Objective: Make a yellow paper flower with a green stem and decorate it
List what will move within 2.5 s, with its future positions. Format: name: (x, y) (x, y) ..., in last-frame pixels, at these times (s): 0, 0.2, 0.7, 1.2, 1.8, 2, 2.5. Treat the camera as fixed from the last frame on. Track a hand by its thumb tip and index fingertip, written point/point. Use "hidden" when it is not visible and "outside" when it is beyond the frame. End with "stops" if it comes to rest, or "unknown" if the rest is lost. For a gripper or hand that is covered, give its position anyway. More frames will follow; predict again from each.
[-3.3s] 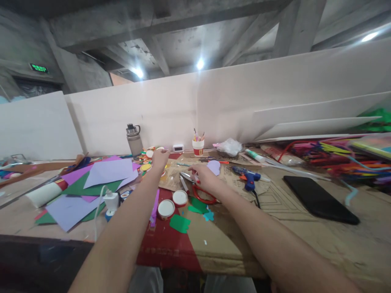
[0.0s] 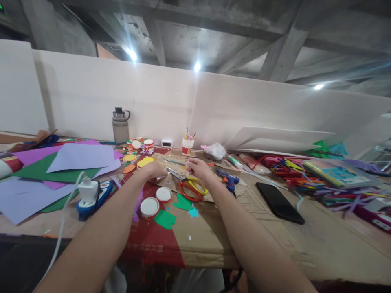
small white paper tube: hidden (163, 175) (172, 171) (175, 170) (180, 165) stops
left hand: (167, 173)/(161, 178) (170, 172)/(164, 176) (179, 168)/(174, 171) (180, 169)/(175, 172) (180, 166)/(177, 169) stops

